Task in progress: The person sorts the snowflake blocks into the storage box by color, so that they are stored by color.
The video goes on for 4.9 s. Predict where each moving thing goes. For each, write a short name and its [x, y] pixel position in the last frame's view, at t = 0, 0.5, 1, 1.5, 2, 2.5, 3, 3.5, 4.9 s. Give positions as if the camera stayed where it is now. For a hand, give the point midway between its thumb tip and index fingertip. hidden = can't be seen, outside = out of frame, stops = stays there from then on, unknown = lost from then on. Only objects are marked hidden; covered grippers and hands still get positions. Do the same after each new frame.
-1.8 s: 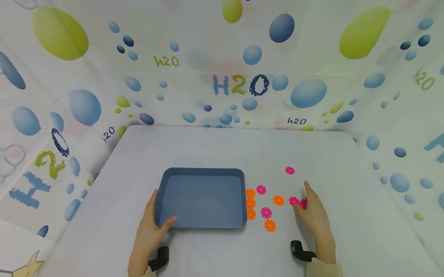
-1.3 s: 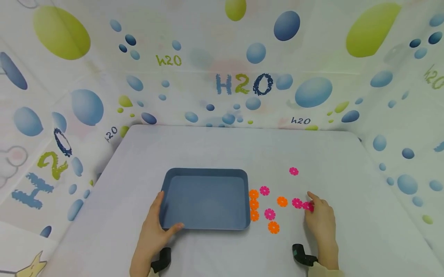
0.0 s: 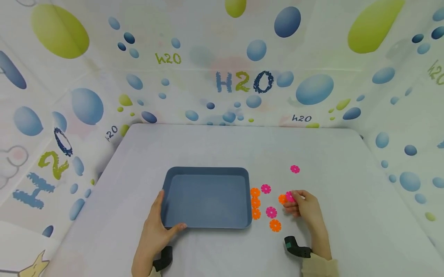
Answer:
pink snowflake block: [290, 197] [245, 172] [191, 174] [177, 180] stops
right hand: [286, 193] [241, 167] [186, 170] [170, 180] [172, 181] [175, 174] [226, 151] [261, 173] [260, 181]

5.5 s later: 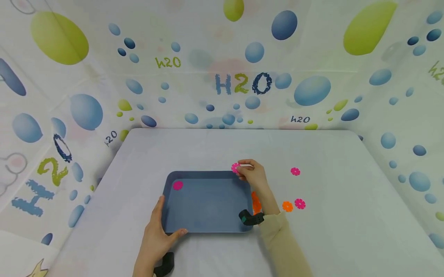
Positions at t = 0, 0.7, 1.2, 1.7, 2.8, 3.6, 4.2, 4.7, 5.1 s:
pink snowflake block: [236, 168] [195, 177] [188, 183] stops
pink snowflake block: [296, 172] [296, 172] [296, 172] [296, 172] [296, 172] [296, 170] [302, 170] [267, 163] [230, 162]
right hand: [232, 165] [193, 174] [185, 180] [185, 181] [253, 151] [294, 166] [290, 169] [263, 160] [225, 159]

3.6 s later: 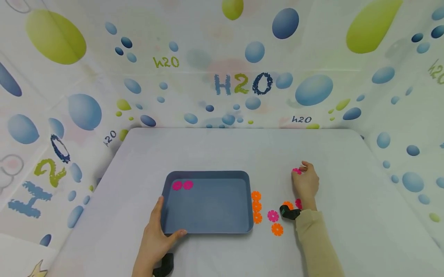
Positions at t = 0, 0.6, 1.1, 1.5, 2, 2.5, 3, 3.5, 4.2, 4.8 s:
pink snowflake block: [297, 171] [302, 171] [267, 164] [229, 163] [204, 174] [200, 179] [201, 184] stops
right hand: [294, 167] [291, 170] [263, 160] [225, 159] [200, 172] [196, 182] [195, 186] [197, 180] [228, 161] [274, 181]

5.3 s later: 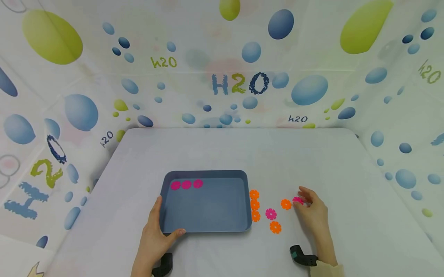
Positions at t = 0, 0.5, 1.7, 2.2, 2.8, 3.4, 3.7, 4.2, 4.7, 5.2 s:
pink snowflake block: [298, 202] [299, 202] [269, 180] [233, 168] [210, 178] [210, 184] stops
right hand: [292, 195] [294, 200] [267, 179] [231, 167] [207, 176] [207, 181] [208, 180] [213, 174] [242, 178] [264, 201]

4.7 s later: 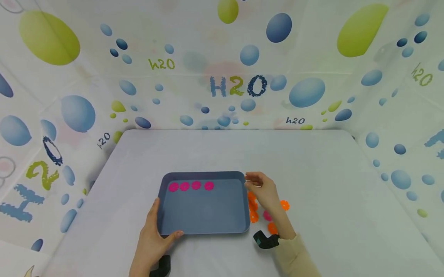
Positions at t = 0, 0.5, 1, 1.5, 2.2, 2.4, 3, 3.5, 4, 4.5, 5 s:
pink snowflake block: [268, 215] [268, 215] [270, 216] [274, 218] [259, 193] [252, 186] [227, 177] [223, 183] stops
right hand: [240, 179] [262, 202] [263, 212] [266, 217] [257, 193] [250, 184] [224, 174] [219, 180] [220, 179] [234, 169] [263, 182]

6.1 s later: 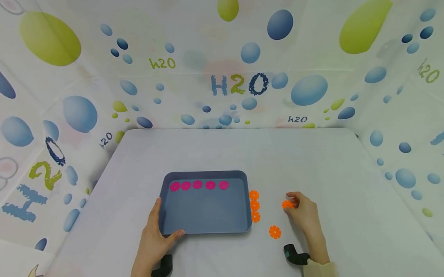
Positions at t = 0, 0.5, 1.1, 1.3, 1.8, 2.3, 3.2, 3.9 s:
orange snowflake block: [287, 205] [283, 201] [245, 170] [230, 171] [192, 179] [174, 193] [172, 198] [172, 198]
right hand: [282, 202] [278, 199] [242, 168] [228, 168] [191, 175] [173, 189] [173, 191] [209, 166]

